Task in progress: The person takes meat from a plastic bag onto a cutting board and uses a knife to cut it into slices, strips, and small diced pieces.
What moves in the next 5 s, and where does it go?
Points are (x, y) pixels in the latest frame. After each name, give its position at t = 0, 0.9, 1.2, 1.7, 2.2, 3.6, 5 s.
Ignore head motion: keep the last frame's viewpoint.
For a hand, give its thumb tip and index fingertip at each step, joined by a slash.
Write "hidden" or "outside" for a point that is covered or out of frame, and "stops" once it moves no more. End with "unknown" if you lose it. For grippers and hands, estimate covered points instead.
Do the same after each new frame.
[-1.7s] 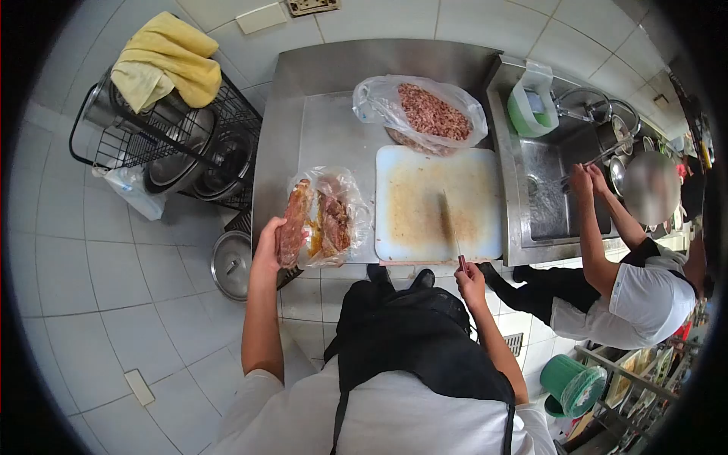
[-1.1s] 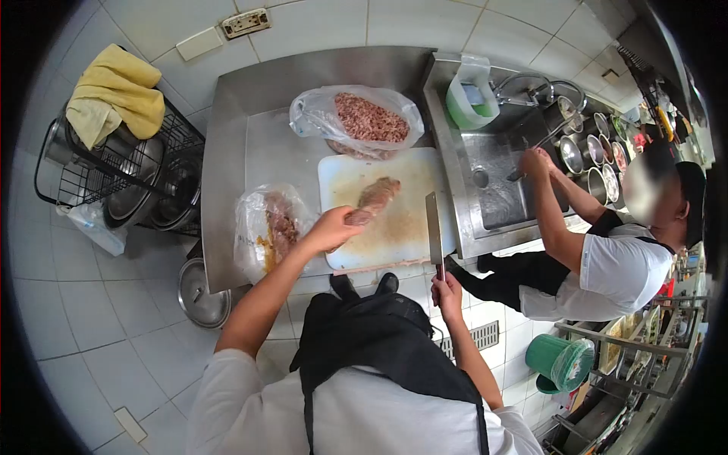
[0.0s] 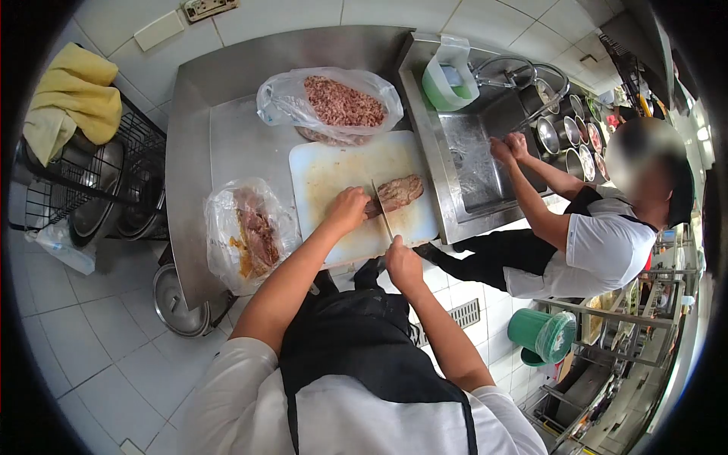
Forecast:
steel cleaver knife: (383, 213) (391, 216) (390, 216) (389, 228) (372, 219) (369, 231) (375, 220)
reddish-brown piece of meat: (373, 206) (338, 209) (345, 215) (348, 227) (352, 219) (354, 220) (358, 219)
left hand: (363, 213)/(366, 204) (342, 204)/(326, 195) (340, 212)/(353, 200) (353, 229)/(342, 214) (350, 215)/(339, 195) (353, 219)/(351, 197) (362, 244)/(348, 201)
right hand: (390, 248)/(397, 248) (400, 247)/(406, 247) (400, 246)/(406, 246) (394, 260)/(399, 260) (379, 252)/(387, 253) (375, 266)/(382, 266) (385, 251)/(390, 251)

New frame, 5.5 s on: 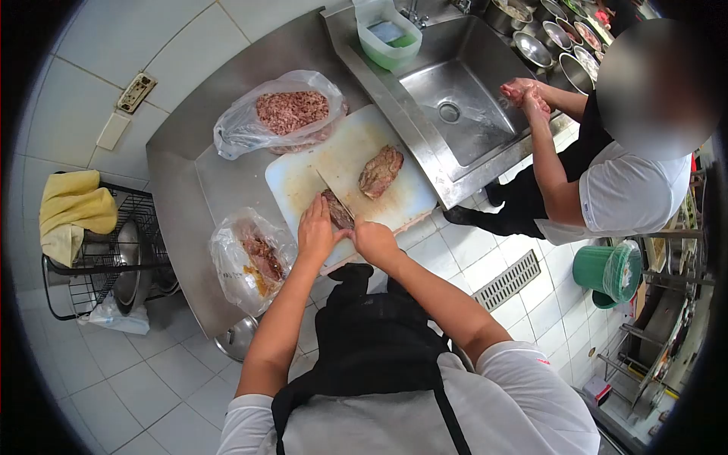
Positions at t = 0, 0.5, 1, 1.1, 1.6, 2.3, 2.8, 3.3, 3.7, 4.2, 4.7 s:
steel cleaver knife: (334, 198) (338, 197) (343, 211) (345, 215) (346, 218) (344, 215) (339, 206) (333, 202) (336, 204) (328, 194) (355, 219)
right hand: (355, 233)/(362, 227) (354, 229)/(361, 223) (365, 243)/(373, 240) (365, 246)/(374, 243) (365, 249)/(372, 247) (364, 250)/(370, 247) (357, 238)/(366, 232) (350, 230)/(358, 222) (354, 233)/(363, 230) (343, 223)/(352, 214) (377, 252)/(386, 251)

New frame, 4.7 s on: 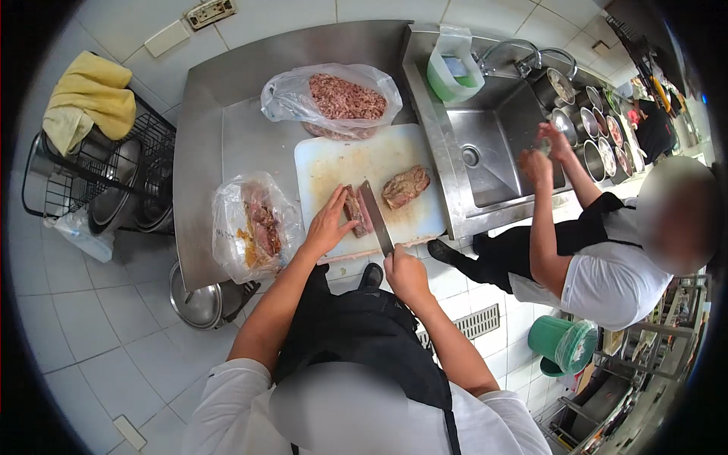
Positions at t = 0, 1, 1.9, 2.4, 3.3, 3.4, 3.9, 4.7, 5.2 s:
steel cleaver knife: (378, 220) (363, 214) (364, 218) (368, 227) (368, 227) (371, 230) (364, 216) (362, 215) (363, 221)
right hand: (389, 257)/(396, 258) (374, 248)/(382, 251) (374, 250)/(383, 250) (378, 261)/(387, 261) (378, 259)/(386, 259) (381, 260)/(389, 260) (375, 249)/(383, 251) (370, 249)/(381, 247) (373, 253)/(382, 253)

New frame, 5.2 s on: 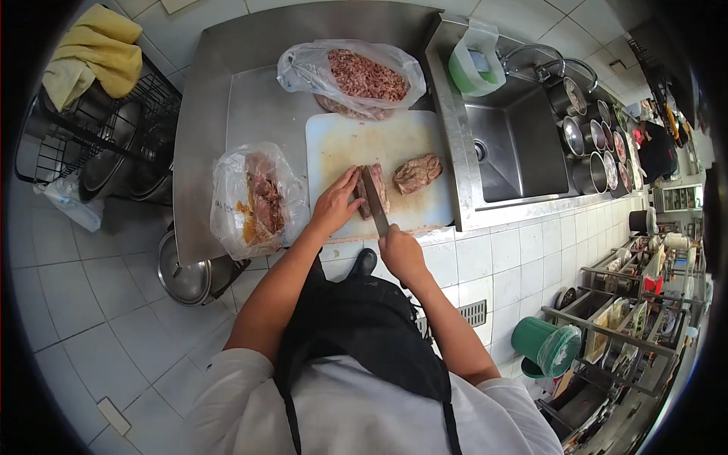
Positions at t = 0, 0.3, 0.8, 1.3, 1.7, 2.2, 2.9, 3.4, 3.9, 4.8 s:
steel cleaver knife: (375, 204) (370, 189) (368, 189) (367, 182) (374, 200) (371, 189) (375, 194) (372, 193) (373, 198) (370, 199)
right hand: (383, 237)/(392, 238) (377, 224)/(385, 224) (373, 227)/(382, 227) (371, 218)/(379, 214) (381, 237)/(388, 237) (372, 228)/(382, 226) (385, 231)/(392, 231) (380, 230)/(388, 231) (380, 229)/(388, 230) (373, 230)/(381, 230)

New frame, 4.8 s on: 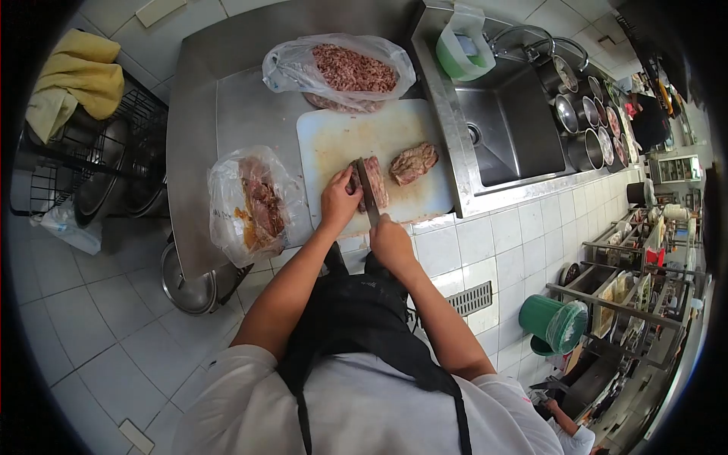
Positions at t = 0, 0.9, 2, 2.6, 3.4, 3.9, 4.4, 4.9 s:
steel cleaver knife: (369, 193) (368, 205) (381, 191) (375, 192) (368, 175) (369, 178) (369, 182) (367, 184)
left hand: (360, 189)/(351, 166) (359, 187)/(351, 166) (365, 182)/(360, 170) (358, 177)/(352, 167) stops
right hand: (374, 225)/(381, 224) (371, 238)/(378, 239) (390, 225)/(398, 227) (386, 227)/(393, 230) (376, 209)/(384, 209) (376, 212)/(383, 212) (375, 217)/(383, 218) (374, 220)/(380, 223)

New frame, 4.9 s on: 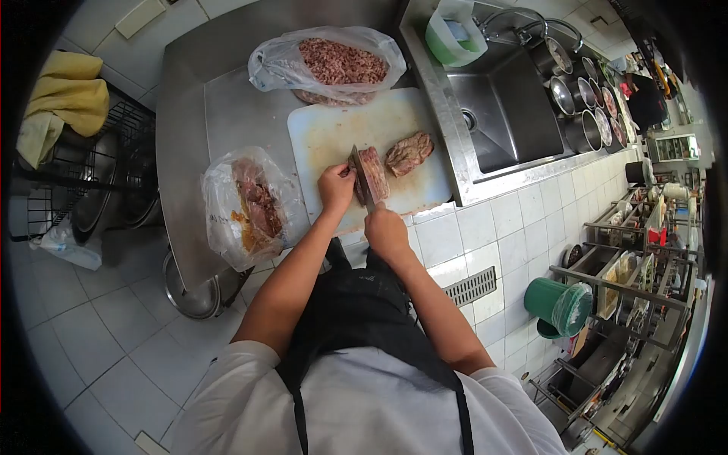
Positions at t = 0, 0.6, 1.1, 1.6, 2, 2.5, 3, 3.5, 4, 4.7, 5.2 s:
steel cleaver knife: (363, 179) (361, 176) (358, 166) (370, 190) (368, 183) (367, 184) (363, 177) (361, 164) (365, 185) (358, 172) (356, 166)
right hand: (372, 215)/(378, 217) (364, 212)/(373, 214) (363, 202)/(370, 203) (382, 218)/(388, 219) (379, 221)/(386, 223) (376, 221)/(383, 223) (372, 212)/(379, 215) (368, 198)/(376, 201) (375, 219)/(382, 221) (367, 208)/(373, 209) (364, 200)/(371, 201)

